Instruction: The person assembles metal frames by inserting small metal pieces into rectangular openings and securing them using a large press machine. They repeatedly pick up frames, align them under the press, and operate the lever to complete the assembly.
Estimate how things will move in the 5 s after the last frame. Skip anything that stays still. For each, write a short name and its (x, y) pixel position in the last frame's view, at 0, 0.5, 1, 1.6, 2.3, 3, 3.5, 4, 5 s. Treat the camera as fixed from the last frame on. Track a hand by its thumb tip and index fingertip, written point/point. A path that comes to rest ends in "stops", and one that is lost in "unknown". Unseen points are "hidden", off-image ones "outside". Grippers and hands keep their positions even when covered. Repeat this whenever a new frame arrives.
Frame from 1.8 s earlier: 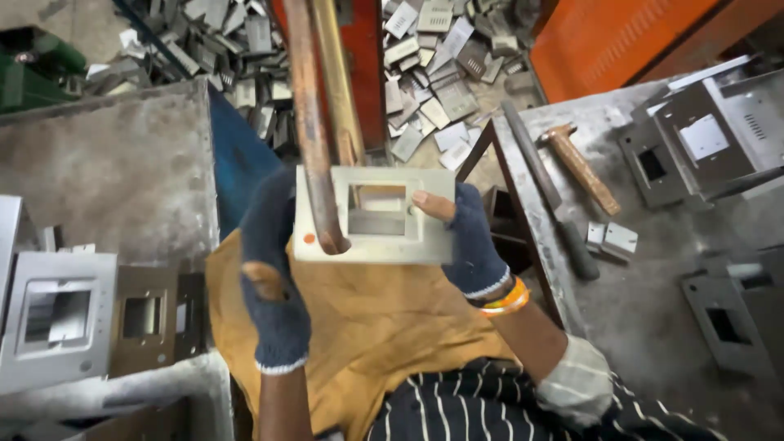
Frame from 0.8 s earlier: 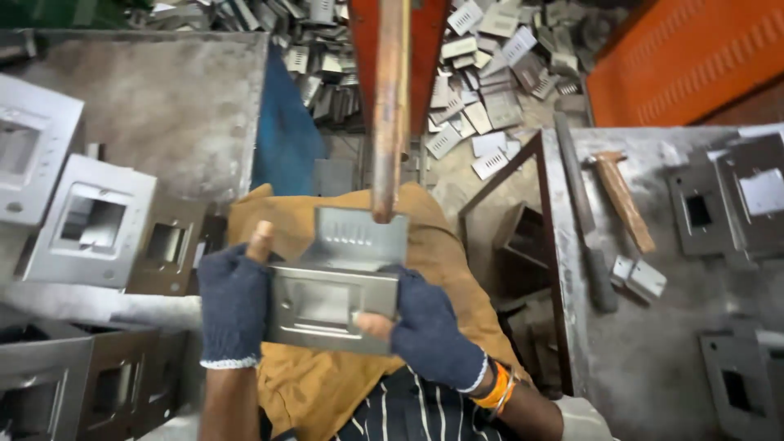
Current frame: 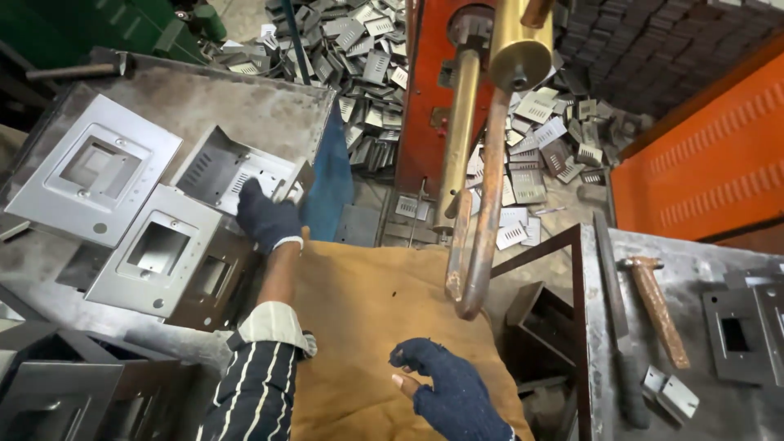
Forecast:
gray metal frame with rectangular opening: (243, 181) (243, 188) (236, 197) (232, 197) (200, 226) (164, 279) (174, 261) (223, 275) (223, 275)
left hand: (286, 198)/(260, 185) (301, 189)/(293, 197) (282, 186)/(272, 200) (274, 188)/(267, 207) (251, 216)/(245, 237) (224, 261)/(217, 282) (242, 241)/(227, 242) (454, 281)/(451, 263) (706, 328)/(697, 307)
right hand: (398, 380)/(399, 354) (340, 306)/(344, 276) (277, 290)/(276, 261) (269, 267)/(258, 260) (262, 300)/(250, 293) (257, 282)/(256, 265) (259, 261)/(258, 239) (449, 287)/(445, 275) outside

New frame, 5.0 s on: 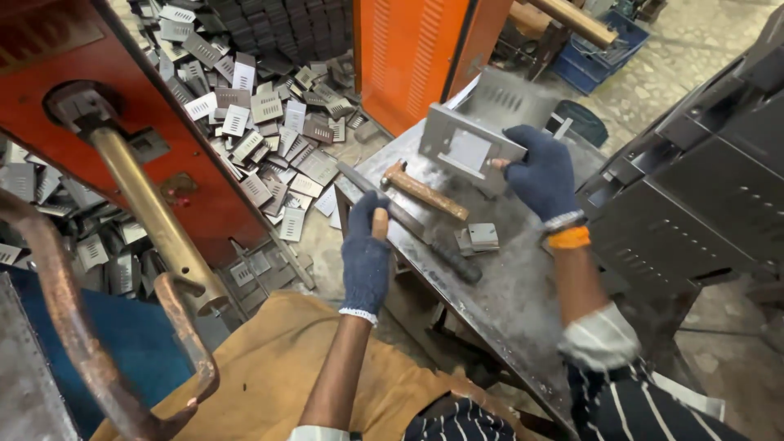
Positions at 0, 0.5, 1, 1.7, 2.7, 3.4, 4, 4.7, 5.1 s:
gray metal frame with rectangular opening: (480, 141) (371, 266) (276, 372) (188, 352) (213, 343) (217, 347) (230, 347) (241, 368) (251, 363)
small metal bracket: (484, 236) (484, 236) (484, 236) (484, 236) (491, 222) (355, 250) (292, 289) (253, 343) (251, 357)
left hand: (380, 212)/(377, 197) (310, 290)/(333, 314) outside/(246, 426) (74, 377)/(108, 391) (95, 358)/(117, 377) (101, 359)/(132, 359) (114, 342)/(149, 357) (132, 329)/(164, 350) (151, 336)/(177, 316)
right hand: (498, 159)/(511, 133) (389, 208)/(383, 212) (276, 309)/(265, 305) (252, 297)/(240, 291) (490, 209)/(490, 205) (358, 252)/(351, 250) (300, 343)/(279, 294) (253, 360)/(243, 361) (252, 372)/(239, 366)

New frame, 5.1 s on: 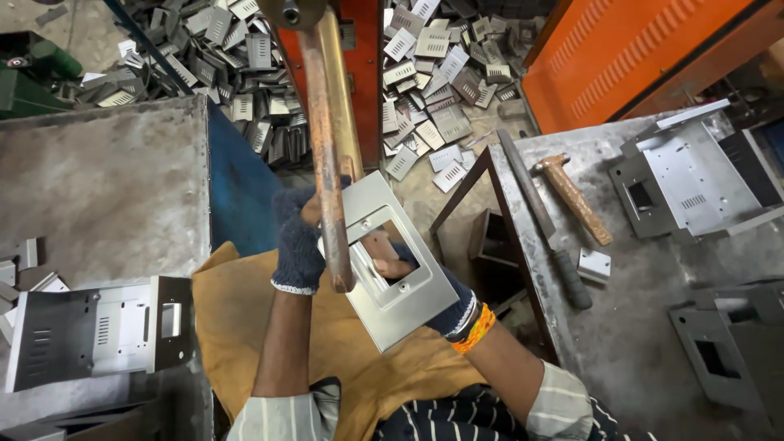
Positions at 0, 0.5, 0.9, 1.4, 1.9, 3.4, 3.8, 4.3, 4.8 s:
gray metal frame with rectangular opening: (386, 260) (395, 265) (395, 270) (394, 272) (398, 274) (345, 233) (342, 237) (352, 239) (358, 256)
left hand: (328, 193)/(346, 188) (335, 201)/(337, 216) (336, 211)/(323, 211) (337, 217)/(330, 210) (338, 217)/(345, 207) (343, 294)/(355, 255) (356, 295)/(363, 250) (361, 290)/(283, 204) (341, 294)/(291, 212)
right hand: (381, 267)/(364, 257) (374, 279)/(365, 273) (370, 282)/(356, 267) (372, 286)/(363, 275) (374, 288)/(363, 272) (391, 219)/(379, 220) (395, 222)/(384, 221) (411, 221)/(396, 214) (428, 221)/(410, 214)

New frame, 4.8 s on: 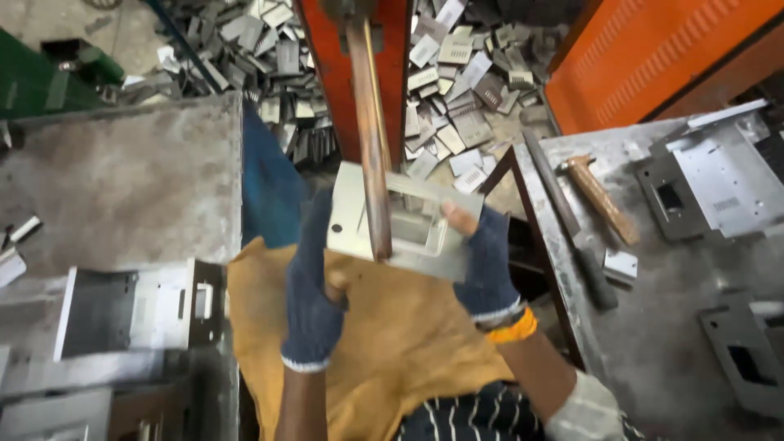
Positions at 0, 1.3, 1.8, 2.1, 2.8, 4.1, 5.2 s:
gray metal frame with rectangular opening: (402, 222) (94, 316) (113, 299) stops
silver metal frame with rectangular opening: (733, 172) hidden hidden hidden (730, 158) (704, 177) (437, 261)
left hand: (371, 273)/(323, 195) (149, 320)/(121, 329) (233, 285)/(204, 278) (378, 261)/(382, 263) (491, 244)/(492, 246) (484, 225)/(486, 225) (332, 296)/(326, 238)
right hand: (455, 206)/(436, 199) (357, 323)/(356, 298) (372, 299)/(373, 283) (402, 263)/(407, 250) (643, 181)/(680, 167) (659, 119)/(654, 127) (449, 192)/(437, 216)

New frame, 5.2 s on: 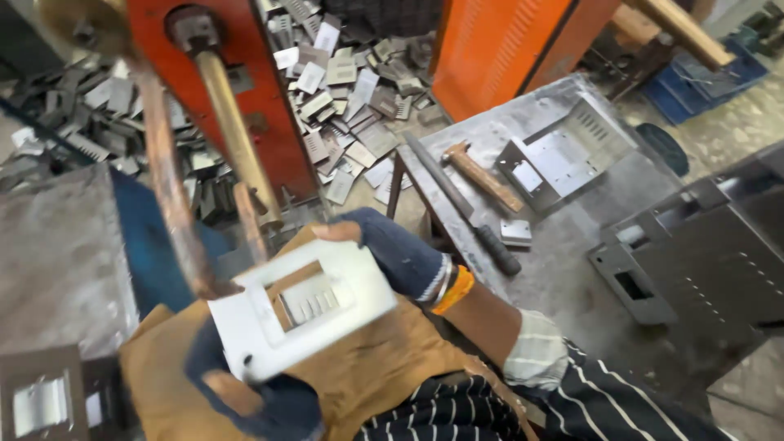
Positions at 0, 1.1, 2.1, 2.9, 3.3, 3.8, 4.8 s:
silver metal frame with rectangular opening: (304, 306) (269, 276) (268, 279) (293, 280) (293, 314) (314, 300) (314, 303)
small metal bracket: (516, 232) hidden (516, 235) (383, 232) (348, 256) (291, 294) (294, 301)
left hand: (234, 367)/(225, 306) (245, 297)/(182, 256) (244, 297)/(182, 256) (201, 256)/(220, 265) (202, 265)/(222, 280) (244, 261)/(229, 257) (238, 256)/(237, 281)
right hand: (322, 229)/(322, 253) (480, 224)/(486, 225) (516, 241)/(521, 223) (392, 230)/(385, 227) (331, 284)/(309, 276) (295, 308)/(282, 303) (291, 316)/(281, 310)

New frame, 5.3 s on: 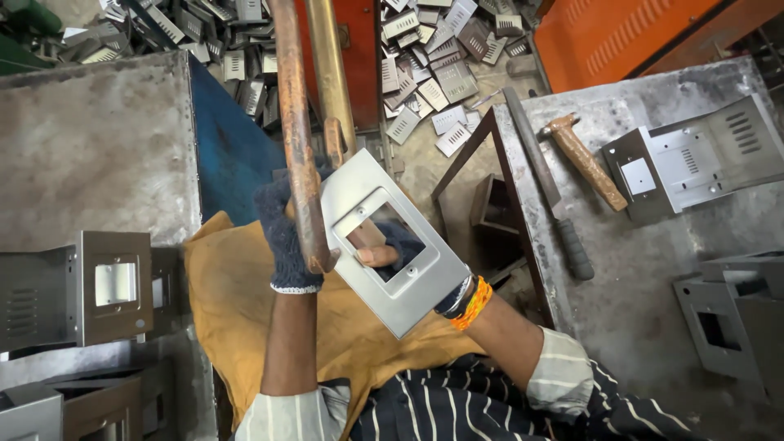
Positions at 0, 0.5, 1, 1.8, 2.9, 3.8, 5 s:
silver metal frame with rectangular opening: (386, 244) (386, 243) (390, 242) (357, 206) (325, 205) (342, 205) (344, 294)
left hand: (313, 196)/(301, 186) (319, 190)/(315, 187) (323, 194)/(313, 187) (251, 218)/(266, 212) (344, 269)/(344, 227) (349, 262)/(245, 180) (281, 272)/(294, 270)
right hand: (362, 252)/(345, 233) (363, 254)/(347, 242) (367, 255)/(350, 242) (415, 207)/(408, 193) (376, 193)/(366, 184) (393, 190)/(375, 178) (397, 268)/(386, 271)

